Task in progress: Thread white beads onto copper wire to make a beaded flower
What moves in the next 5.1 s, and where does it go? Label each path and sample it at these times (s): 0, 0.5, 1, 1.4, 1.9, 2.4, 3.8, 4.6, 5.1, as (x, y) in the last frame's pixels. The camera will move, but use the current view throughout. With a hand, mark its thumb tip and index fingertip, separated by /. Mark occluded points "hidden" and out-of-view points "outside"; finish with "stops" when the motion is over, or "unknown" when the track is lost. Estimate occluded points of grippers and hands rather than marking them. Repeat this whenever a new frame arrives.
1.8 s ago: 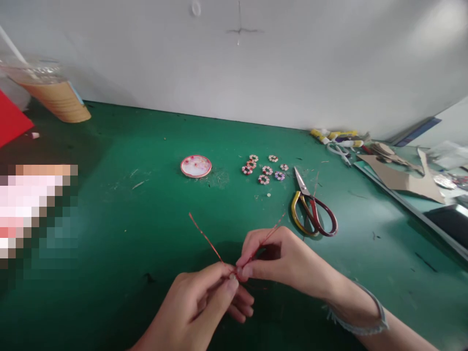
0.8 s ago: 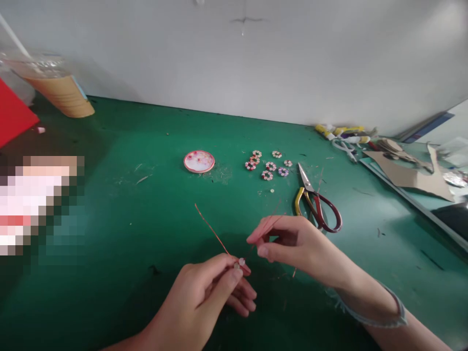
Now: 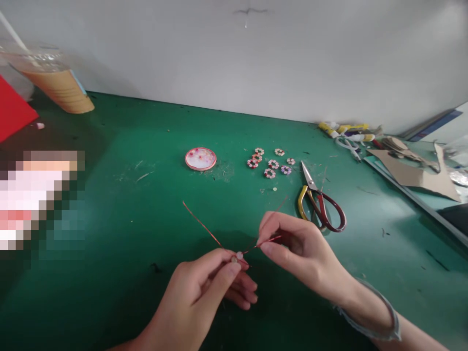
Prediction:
copper wire with beads: (238, 257) (242, 263) (244, 267) (240, 260) (243, 263) (248, 275) (254, 285) (252, 280) (249, 288)
left hand: (245, 260)/(251, 275) (231, 252)/(253, 266) (246, 267)/(246, 286) (240, 256)/(241, 264) (243, 262)/(245, 269) (248, 275)/(252, 284) (250, 284)/(254, 312) (253, 281)/(256, 303) (248, 289)/(246, 320)
right hand: (256, 245)/(262, 254) (246, 257)/(259, 267) (244, 257)/(260, 275) (260, 238)/(269, 257) (276, 275)/(295, 293) (260, 271)/(267, 286) (251, 294)/(258, 288) (254, 275)/(256, 276) (250, 284)/(255, 286)

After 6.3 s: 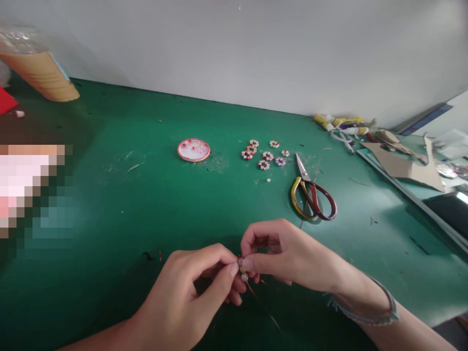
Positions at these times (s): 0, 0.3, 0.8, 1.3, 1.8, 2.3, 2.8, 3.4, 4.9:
copper wire with beads: (243, 268) (242, 266) (241, 265) (242, 259) (230, 248) (242, 258) (230, 243) (243, 279) (235, 261)
left hand: (238, 264)/(246, 290) (239, 263)/(244, 282) (238, 259)/(243, 280) (238, 255)/(247, 264) (239, 246)/(235, 247) (241, 251)/(243, 263) (230, 231)/(234, 248) (256, 292)/(254, 308) (234, 247)/(234, 269)
right hand: (236, 270)/(246, 266) (236, 266)/(240, 259) (237, 265)/(239, 259) (247, 247)/(240, 251) (246, 267)/(241, 254) (240, 258)/(254, 263) (252, 258)/(275, 268) (235, 272)/(263, 289) (230, 284)/(248, 304)

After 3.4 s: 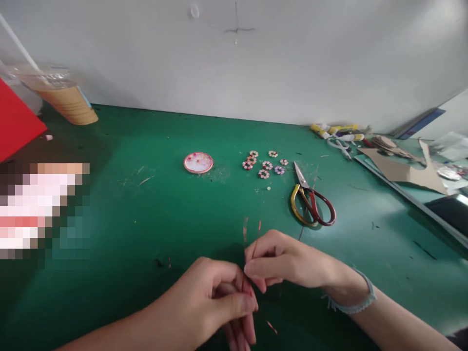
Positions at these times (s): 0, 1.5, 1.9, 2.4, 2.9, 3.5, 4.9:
copper wire with beads: (246, 281) (239, 264) (238, 267) (234, 266) (241, 264) (244, 275) (242, 263)
left hand: (260, 294)/(257, 308) (238, 251)/(238, 272) (239, 256)/(233, 294) (230, 242)/(229, 273) (235, 252)/(234, 289) (252, 282)/(255, 332) (241, 270)/(245, 287)
right hand: (239, 273)/(265, 290) (234, 286)/(253, 305) (238, 285)/(264, 296) (233, 306)/(266, 303) (242, 260)/(250, 268) (239, 266)/(247, 273) (237, 248)/(250, 282)

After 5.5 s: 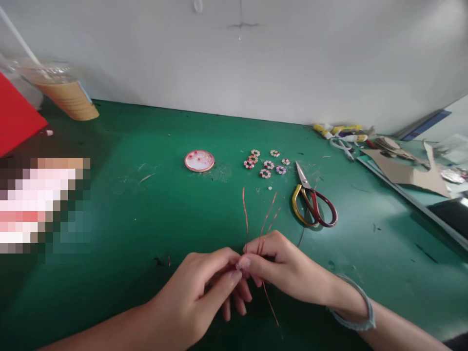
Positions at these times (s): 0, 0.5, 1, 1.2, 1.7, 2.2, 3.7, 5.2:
left hand: (245, 269)/(253, 290) (240, 261)/(249, 279) (248, 264)/(244, 274) (247, 266)/(244, 276) (245, 262)/(242, 273) (244, 267)/(239, 275) (245, 256)/(245, 264) (243, 251)/(238, 262)
right hand: (234, 263)/(258, 288) (235, 258)/(253, 285) (235, 264)/(253, 292) (236, 266)/(251, 295) (235, 261)/(250, 291) (232, 261)/(247, 291) (247, 247)/(253, 283) (232, 271)/(235, 296)

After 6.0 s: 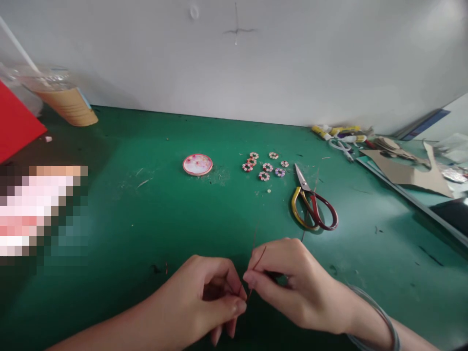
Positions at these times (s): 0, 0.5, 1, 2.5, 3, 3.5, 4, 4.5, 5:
copper wire with beads: (247, 295) (244, 280) (253, 310) (239, 272) (244, 272) (245, 287) (248, 285) (245, 279) (233, 266)
left hand: (248, 303)/(239, 307) (245, 279)/(238, 287) (244, 346)/(241, 341) (249, 274)/(236, 272) (249, 273)/(246, 281) (250, 295)/(243, 310) (251, 290)/(251, 298) (248, 283)/(247, 299) (240, 259)/(238, 277)
right hand: (243, 276)/(256, 298) (249, 273)/(243, 283) (254, 278)/(258, 295) (244, 264)/(246, 271) (242, 264)/(247, 267) (236, 282)/(246, 284) (241, 256)/(232, 254) (239, 259)/(250, 267) (257, 264)/(262, 275)

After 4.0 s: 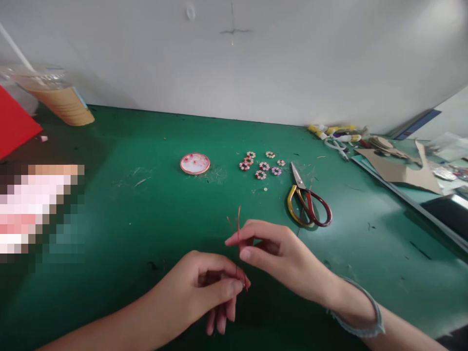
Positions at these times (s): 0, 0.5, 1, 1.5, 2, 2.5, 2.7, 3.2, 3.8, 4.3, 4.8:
copper wire with beads: (244, 280) (242, 273) (229, 260) (227, 247) (232, 261) (241, 287) (236, 292) (238, 275) (236, 267) (242, 280) (240, 275)
left hand: (248, 284)/(247, 292) (244, 277)/(243, 292) (236, 253)/(234, 270) (222, 237)/(227, 248) (230, 250)/(228, 279) (255, 288)/(243, 314) (253, 294)/(235, 324) (241, 264)/(238, 286) (236, 259)/(232, 288) (242, 277)/(241, 317) (235, 276)/(233, 309)
right hand: (237, 251)/(228, 249) (235, 254)/(246, 261) (252, 258)/(257, 268) (234, 274)/(244, 281) (240, 272)/(252, 289) (242, 284)/(240, 287) (236, 284)/(235, 299) (240, 266)/(257, 276) (239, 277)/(264, 295) (235, 270)/(253, 279) (231, 266)/(248, 275)

